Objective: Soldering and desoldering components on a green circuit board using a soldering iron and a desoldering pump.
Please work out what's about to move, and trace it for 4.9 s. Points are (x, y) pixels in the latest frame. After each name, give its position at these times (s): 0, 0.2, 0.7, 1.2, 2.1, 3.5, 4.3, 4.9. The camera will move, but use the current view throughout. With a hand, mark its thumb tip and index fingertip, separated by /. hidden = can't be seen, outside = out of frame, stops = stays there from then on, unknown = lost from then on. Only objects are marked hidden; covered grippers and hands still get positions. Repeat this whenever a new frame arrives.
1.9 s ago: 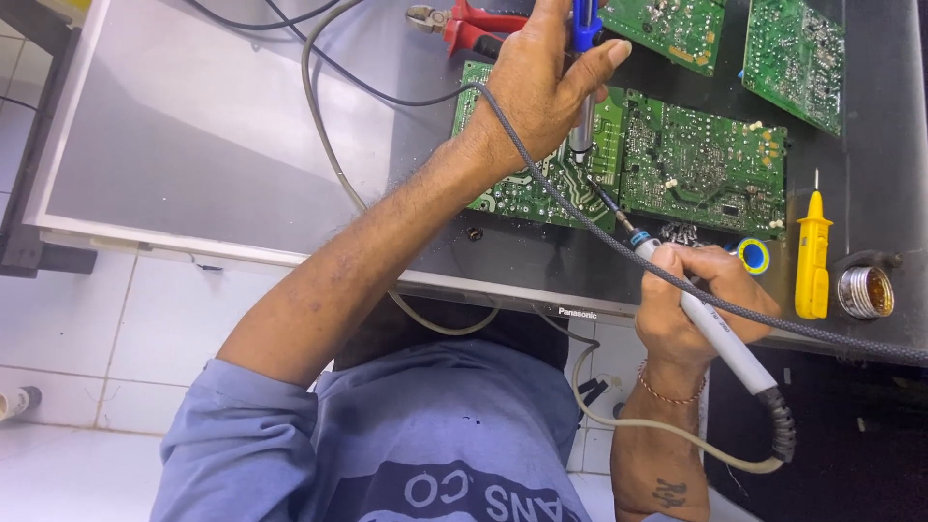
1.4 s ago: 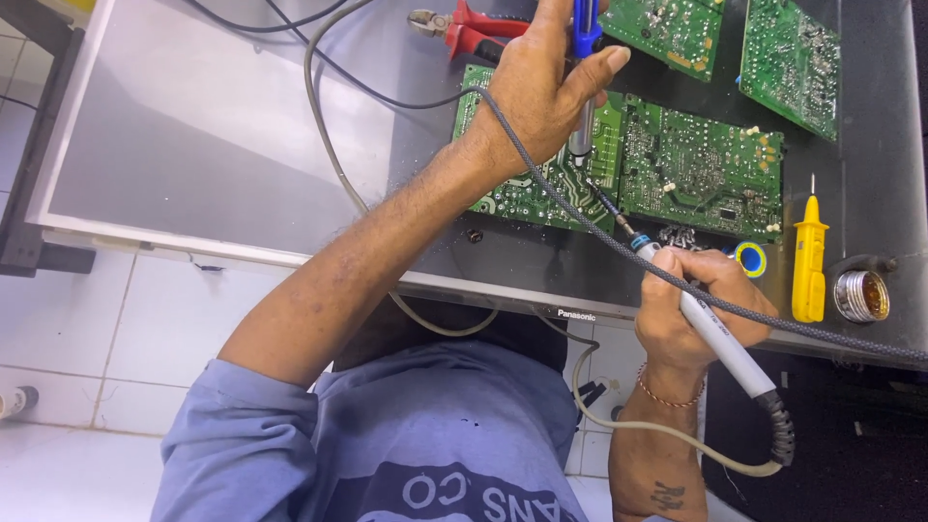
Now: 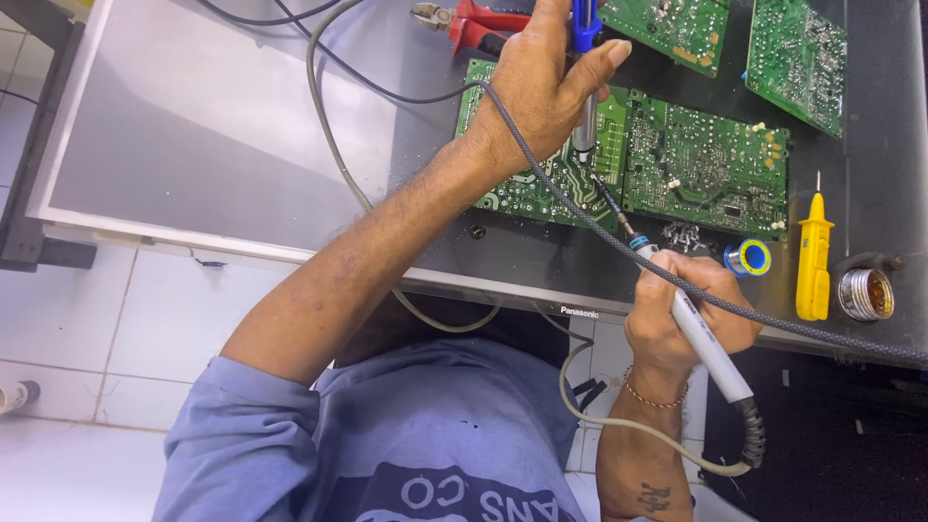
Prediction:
grey soldering iron: (687, 316) (686, 313) (688, 314) (692, 313) (707, 309) (710, 304) (712, 288) (727, 282)
blue and silver desoldering pump: (584, 51) (583, 50) (587, 51) (587, 49) (586, 49) (582, 28) (583, 47) (578, 53)
left hand: (621, 50)/outside (622, 48)/outside (625, 49)/outside (625, 51)/outside (626, 47)/outside outside (627, 30)/outside (620, 40)/(587, 15)
right hand: (660, 262)/(664, 263) (661, 254)/(664, 260) (661, 252)/(662, 261) (663, 253)/(669, 260) (673, 244)/(678, 251) (678, 237)/(675, 252) (684, 240)/(688, 244) (703, 231)/(697, 240)

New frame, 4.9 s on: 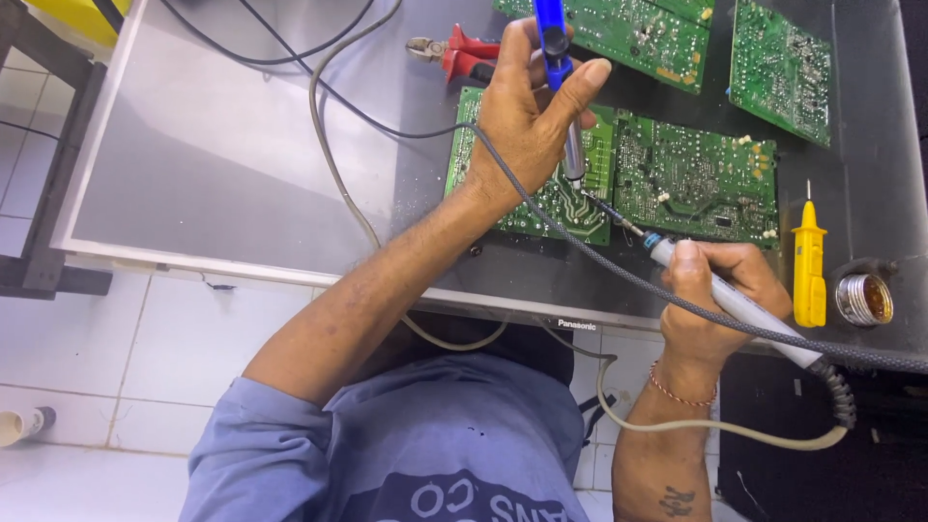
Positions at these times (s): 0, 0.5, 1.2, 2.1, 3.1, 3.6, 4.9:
grey soldering iron: (718, 291) (719, 292) (694, 312) (699, 312) (717, 290) stops
left hand: (597, 69)/(567, 47) (599, 69)/(569, 42) (599, 67)/(569, 38) (600, 69)/(573, 39) (594, 64)/(568, 3) (595, 67)/(572, 22) (591, 78)/(575, 44)
right hand: (691, 242)/(687, 251) (690, 246)/(690, 253) (655, 257)/(666, 262) (667, 256)/(668, 264) (687, 248)/(694, 252) stops

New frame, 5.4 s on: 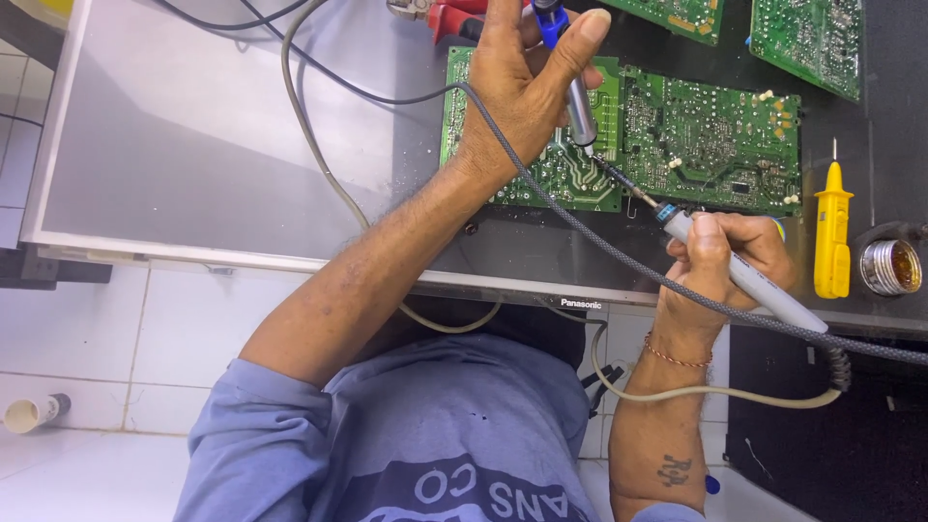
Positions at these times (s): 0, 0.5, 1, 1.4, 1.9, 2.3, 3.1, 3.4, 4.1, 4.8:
grey soldering iron: (731, 265) (742, 271) (751, 286) (785, 281) (769, 256) (751, 256) (745, 256) (750, 259) (744, 254) (742, 249)
blue and silver desoldering pump: (558, 38) (536, 19) (482, 68) (447, 68) (538, 53) (569, 66) (549, 65) (552, 66) (515, 68) (525, 81)
left hand: (593, 30)/outside outside (499, 23)/(494, 3) (446, 29)/(436, 15) (546, 15)/(556, 34) (591, 35)/(592, 51) (577, 44)/(559, 10) (583, 45)/(562, 17) (528, 35)/(513, 17) (555, 62)/(534, 27)
right hand: (701, 215)/(683, 218) (719, 230)/(715, 237) (749, 259)/(737, 248) (767, 273)/(768, 243) (741, 233)/(738, 242) (725, 230)/(724, 238) (723, 231)/(720, 235) (725, 232)/(722, 240) (715, 229)/(712, 226) (714, 221)/(709, 223)

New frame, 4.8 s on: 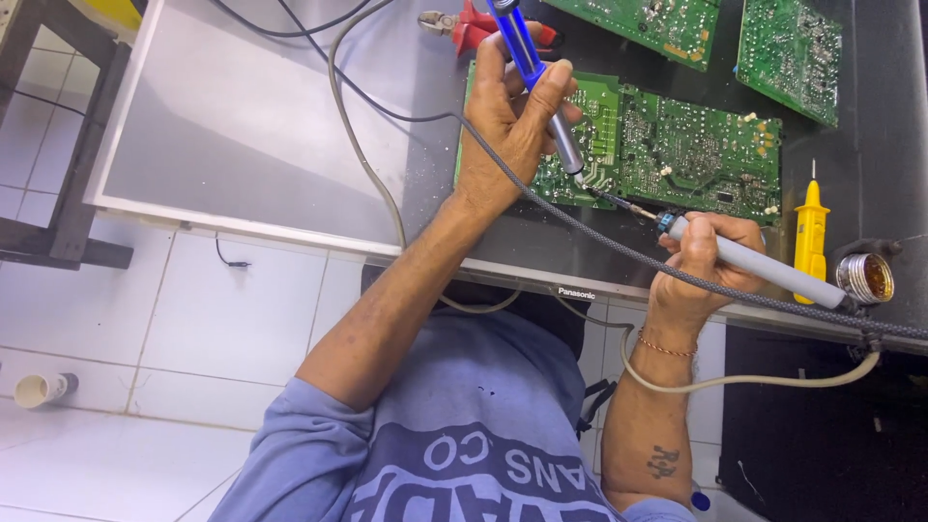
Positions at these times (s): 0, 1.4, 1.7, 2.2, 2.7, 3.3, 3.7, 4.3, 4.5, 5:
blue and silver desoldering pump: (536, 84) (544, 54) (542, 52) (571, 6) (545, 21) (559, 43) (532, 85) (541, 93) stops
left hand: (562, 68)/(546, 40) outside/(536, 25) outside/(569, 7) outside outside/(557, 26) outside (556, 55)/(541, 43) (568, 71)/(551, 48) (569, 73)/(549, 47) (570, 79)/(550, 55)

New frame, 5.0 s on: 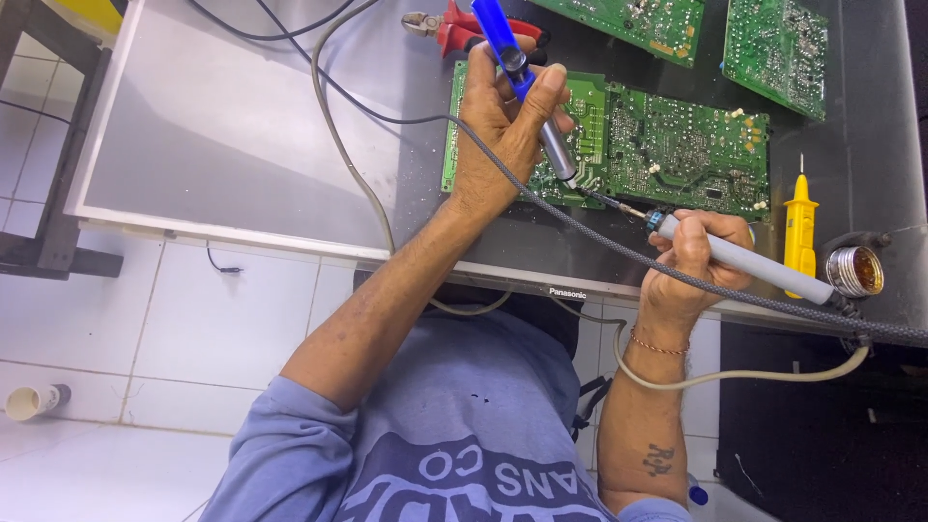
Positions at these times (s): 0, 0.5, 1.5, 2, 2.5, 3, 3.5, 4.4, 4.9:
blue and silver desoldering pump: (528, 91) (519, 96) (508, 88) (529, 82) (500, 35) (509, 35) (538, 56) (552, 84) (541, 86)
left hand: (554, 76)/(534, 52) (538, 73)/(526, 59) (530, 59)/(514, 36) (560, 68)/(539, 32) outside outside/(558, 17) outside/(567, 29) (582, 61)/(573, 25) (567, 65)/(556, 30)

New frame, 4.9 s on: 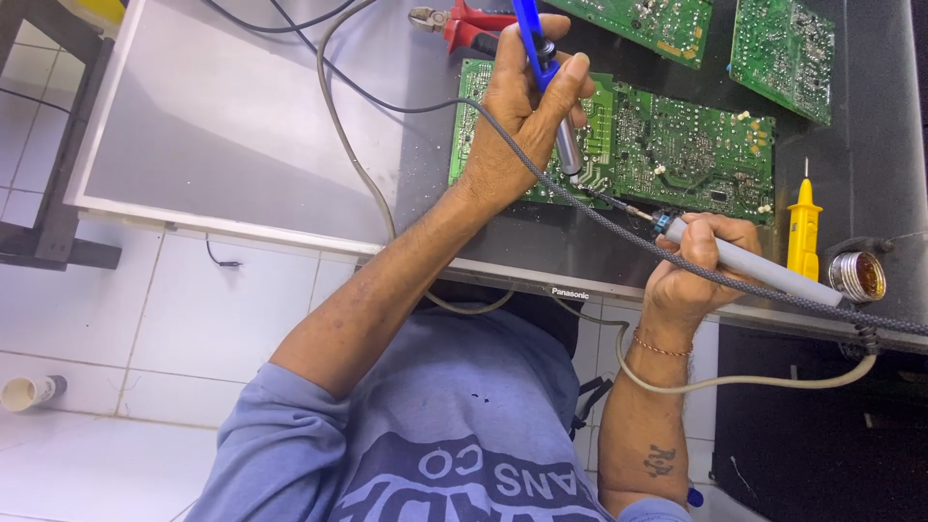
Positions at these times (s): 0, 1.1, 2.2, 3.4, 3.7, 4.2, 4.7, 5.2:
grey soldering iron: (721, 251) (723, 251) (736, 249) (746, 248) (726, 247) (717, 237) (696, 227) (695, 229)
blue and silver desoldering pump: (550, 84) (541, 87) (481, 95) (504, 49) (507, 50) (505, 52) stops
left hand: (577, 63)/(567, 28) (564, 65)/(555, 37) (512, 68)/(510, 54) (531, 27)/(530, 1) (533, 25)/(532, 3) (527, 25)/(528, 9) (519, 22)/(517, 25) (521, 28)/(520, 19)
right hand: (696, 231)/(696, 227) (699, 232)/(695, 228) (724, 227)/(715, 226) (738, 229)/(724, 234) (711, 220)/(703, 233) (697, 213)/(695, 221) (674, 208)/(672, 210) (673, 210)/(669, 211)

